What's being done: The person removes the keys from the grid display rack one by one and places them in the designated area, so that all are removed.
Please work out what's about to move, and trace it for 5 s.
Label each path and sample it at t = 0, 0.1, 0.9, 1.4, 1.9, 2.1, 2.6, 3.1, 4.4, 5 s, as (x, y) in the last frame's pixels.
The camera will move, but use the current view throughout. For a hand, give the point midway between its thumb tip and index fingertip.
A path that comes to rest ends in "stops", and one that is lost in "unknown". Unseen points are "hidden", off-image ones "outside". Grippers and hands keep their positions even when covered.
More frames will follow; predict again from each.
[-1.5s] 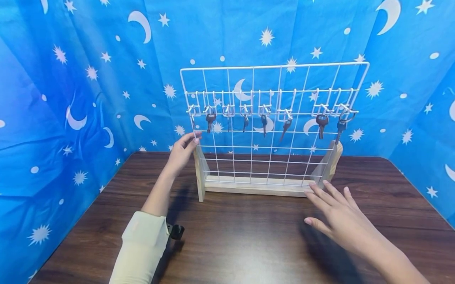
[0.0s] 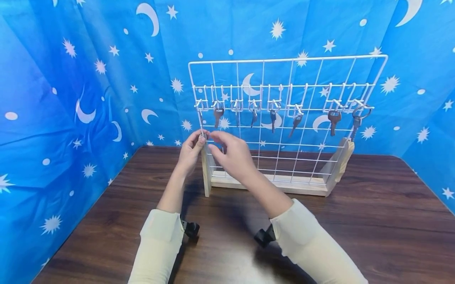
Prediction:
silver key with ring: (200, 118) (200, 118) (197, 115) (196, 114) (203, 123) (206, 131) (221, 159) (230, 183) (222, 207) (222, 210)
right hand: (213, 140) (208, 134) (200, 116) (200, 114) (207, 122) (211, 131) (224, 157) (235, 178) (226, 205) (227, 208)

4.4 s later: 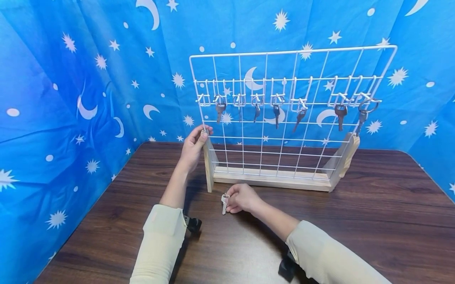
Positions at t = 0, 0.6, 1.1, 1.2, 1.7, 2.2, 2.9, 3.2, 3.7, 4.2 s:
right hand: (229, 201) (229, 204) (229, 203) (229, 203) (230, 202) (229, 180) (224, 130) (222, 121) (223, 114) (221, 118)

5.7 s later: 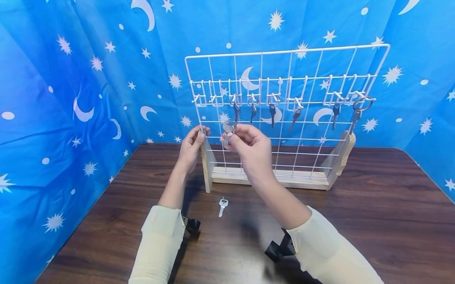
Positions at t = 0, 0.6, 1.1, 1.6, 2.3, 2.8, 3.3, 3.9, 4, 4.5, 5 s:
silver key with ring: (227, 132) (238, 155) (238, 172) (236, 184) (236, 194) (233, 200) (231, 207) stops
right hand: (231, 132) (242, 157) (243, 175) (241, 187) (241, 195) (240, 199) (236, 206) (237, 206) (238, 206) (238, 204) (239, 195)

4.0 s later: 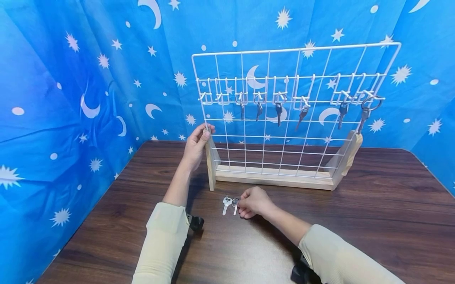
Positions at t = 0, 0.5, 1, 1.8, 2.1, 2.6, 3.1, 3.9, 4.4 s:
right hand: (242, 204) (242, 203) (243, 193) (248, 139) (244, 124) (241, 111) (242, 115) (244, 113) (247, 114)

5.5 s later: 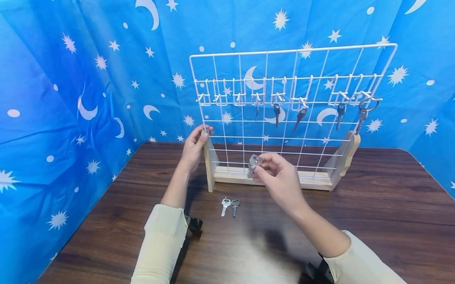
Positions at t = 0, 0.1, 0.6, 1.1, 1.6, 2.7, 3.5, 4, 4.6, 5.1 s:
silver key with ring: (253, 164) (254, 167) (252, 180) (249, 190) (247, 198) (246, 207) stops
right hand: (257, 165) (259, 169) (257, 179) (253, 191) (251, 198) (250, 205) (251, 204) (254, 192) (261, 142) (259, 118)

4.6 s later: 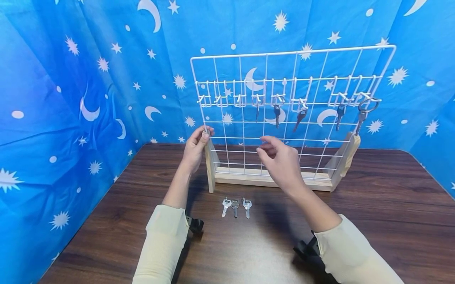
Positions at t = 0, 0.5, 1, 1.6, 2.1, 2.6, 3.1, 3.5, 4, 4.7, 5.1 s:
silver key with ring: (257, 113) (257, 113) (257, 113) (256, 113) (258, 112) (264, 126) (263, 142) (263, 151) (262, 158) (259, 166) (258, 177)
right hand: (262, 143) (259, 119) (257, 113) (259, 113) (260, 113) (264, 126) (266, 142) (266, 150) (266, 158) (263, 166) (261, 176)

